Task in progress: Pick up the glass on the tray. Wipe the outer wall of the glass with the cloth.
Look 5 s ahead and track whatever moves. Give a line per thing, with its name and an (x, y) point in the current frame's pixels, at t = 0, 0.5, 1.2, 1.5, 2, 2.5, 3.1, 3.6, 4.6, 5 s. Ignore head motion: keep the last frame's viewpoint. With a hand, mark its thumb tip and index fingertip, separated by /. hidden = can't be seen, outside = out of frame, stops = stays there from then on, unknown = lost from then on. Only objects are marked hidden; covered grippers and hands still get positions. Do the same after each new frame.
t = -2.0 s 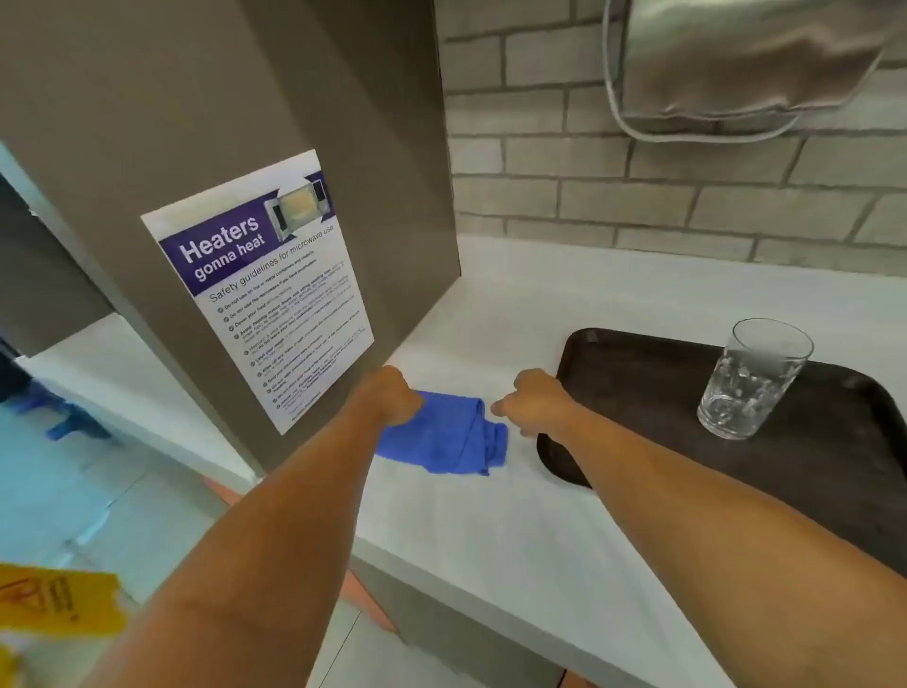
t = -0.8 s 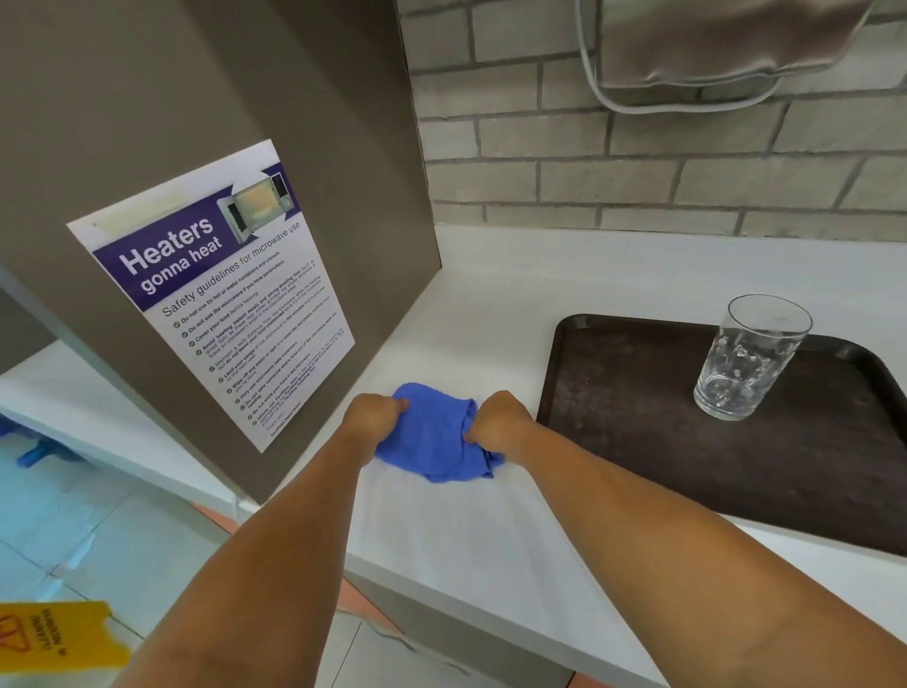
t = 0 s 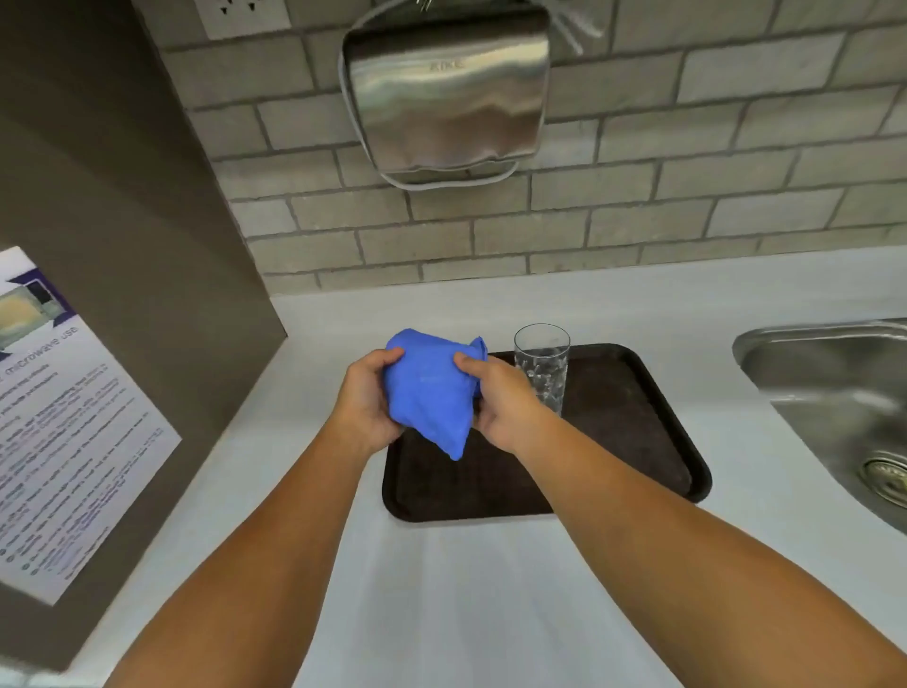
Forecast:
blue cloth: (431, 389) (458, 403) (454, 399) (450, 392) (428, 291) (453, 278) (465, 280) (467, 253) (467, 258) (434, 304)
clear drinking glass: (541, 369) (541, 369) (537, 376) (533, 373) (494, 312) (489, 309) (492, 317) (502, 306) (502, 317) (487, 320)
left hand: (408, 355)/(430, 354) (434, 374)/(452, 373) (431, 368)/(441, 371) (423, 357)/(431, 358) (412, 255)/(414, 253) (443, 245)/(446, 254) (470, 262)/(480, 259) (481, 252)/(490, 259) (478, 260)/(456, 234) (429, 260)/(458, 291)
right hand: (453, 363)/(448, 362) (526, 412)/(534, 411) (519, 400)/(540, 358) (515, 395)/(534, 354) (476, 307)/(487, 292) (494, 260)/(479, 272) (501, 264)/(469, 282) (504, 254)/(459, 275) (506, 259)/(461, 281) (517, 269)/(456, 300)

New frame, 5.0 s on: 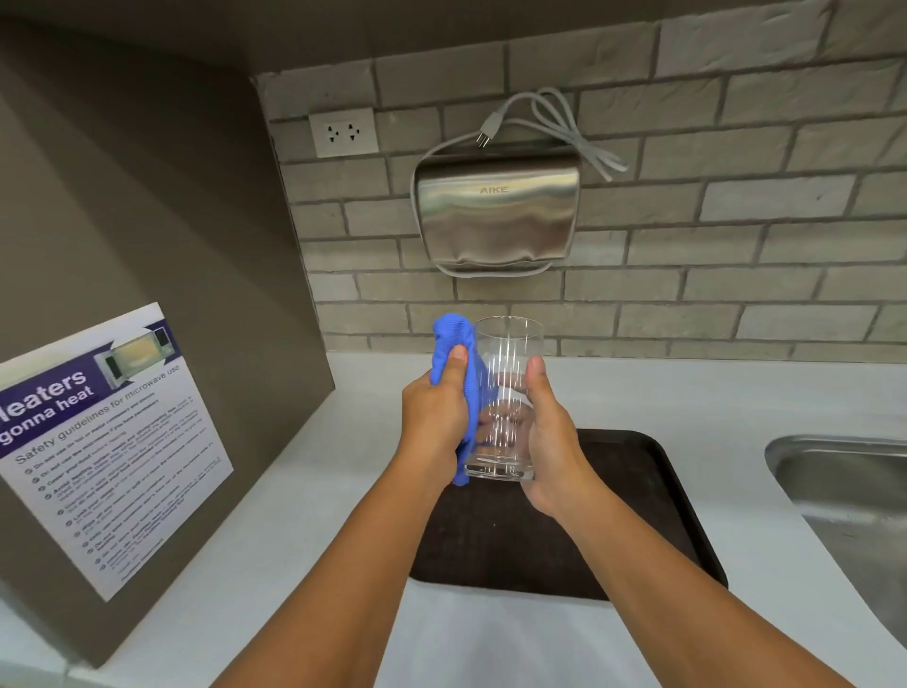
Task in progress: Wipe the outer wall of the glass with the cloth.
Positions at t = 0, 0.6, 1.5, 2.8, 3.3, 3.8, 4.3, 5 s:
blue cloth: (459, 380) (453, 382) (478, 352) (438, 362) (445, 372) (451, 390) (464, 360) (440, 374)
clear drinking glass: (503, 399) (503, 398) (509, 399) (490, 376) (493, 392) (499, 398) (504, 398) (492, 408)
left hand: (459, 345)/(481, 371) (453, 349)/(474, 375) (488, 358)/(488, 341) (438, 348)/(462, 365) (443, 360)/(462, 373) (449, 368)/(474, 391) (470, 358)/(489, 384) (445, 369)/(468, 389)
right hand: (530, 359)/(480, 378) (537, 358)/(478, 373) (497, 361)/(483, 391) (509, 336)/(498, 376) (483, 360)/(483, 385) (503, 369)/(476, 397) (506, 366)/(477, 391) (485, 381)/(479, 402)

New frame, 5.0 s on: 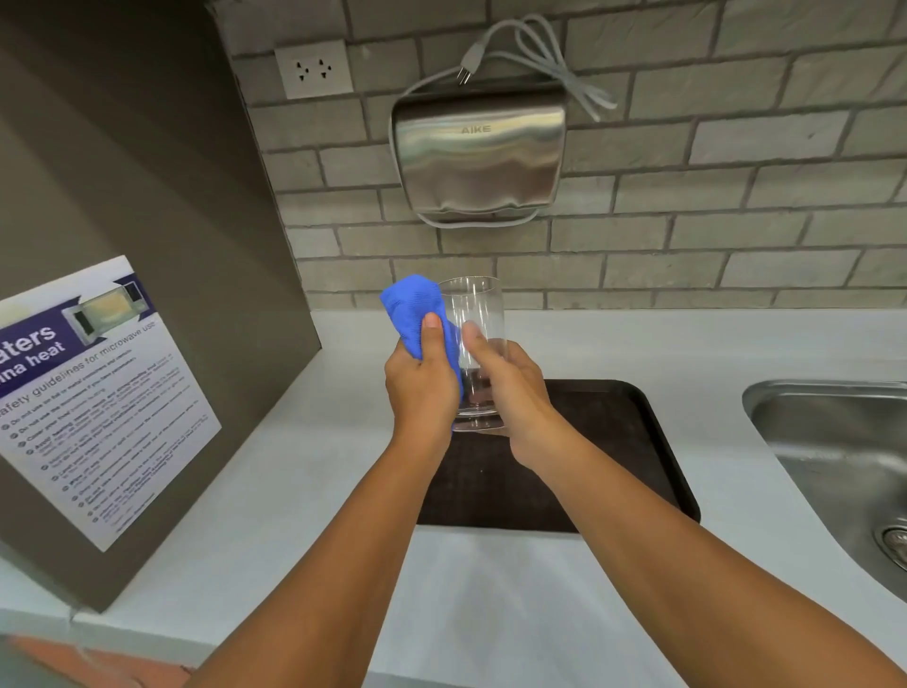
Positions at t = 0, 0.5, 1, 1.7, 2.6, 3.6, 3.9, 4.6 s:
blue cloth: (422, 321) (440, 364) (433, 346) (427, 316) (431, 320) (435, 303) (431, 328) (437, 378)
left hand: (427, 315)/(451, 336) (446, 336)/(464, 357) (437, 319)/(461, 340) (443, 318)/(458, 343) (437, 302)/(461, 332) (448, 310)/(462, 331) (434, 312)/(455, 330) (433, 350)/(451, 366)
right hand: (466, 324)/(462, 349) (478, 330)/(448, 357) (500, 318)/(460, 347) (455, 338)/(466, 367) (493, 314)/(456, 341) (464, 328)/(455, 350) (490, 324)/(449, 340) (483, 349)/(470, 358)

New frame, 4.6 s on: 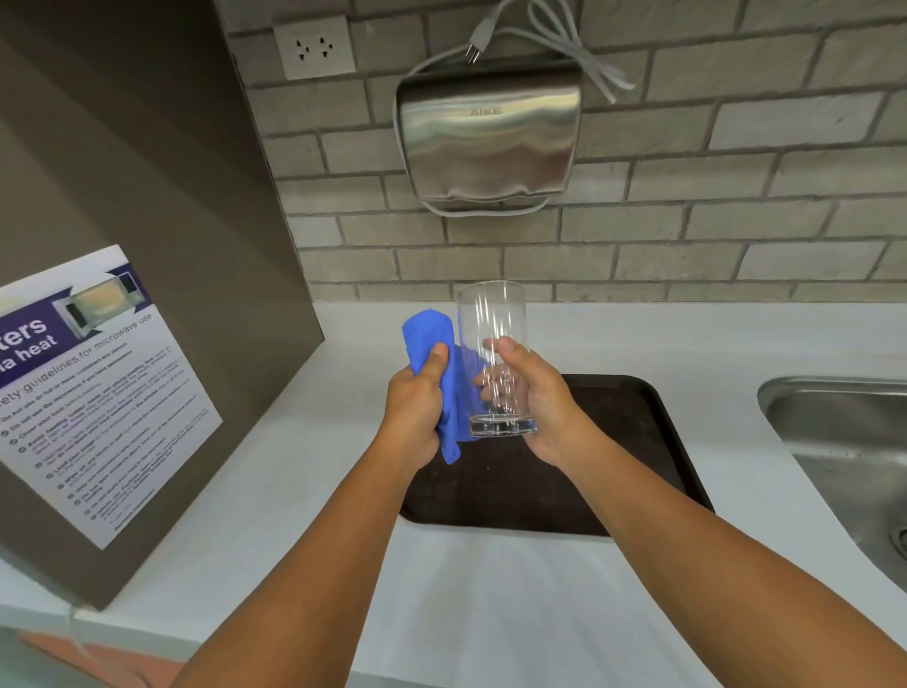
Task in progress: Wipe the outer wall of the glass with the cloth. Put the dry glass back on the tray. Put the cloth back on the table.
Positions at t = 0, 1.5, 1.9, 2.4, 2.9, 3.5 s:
blue cloth: (444, 374) (366, 430) (299, 444) (326, 457) (313, 485) (307, 484)
clear drinking glass: (496, 359) (546, 403) (544, 404) (532, 400) stops
left hand: (440, 345)/(459, 362) (359, 399)/(370, 416) (297, 418)/(313, 431) (305, 429)/(318, 441) (282, 468)/(258, 462) (379, 468)/(361, 440)
right hand: (494, 346)/(479, 354) (524, 415)/(559, 386) (520, 420)/(557, 387) (503, 434)/(506, 426) (419, 453)/(416, 453) (389, 465)/(385, 465)

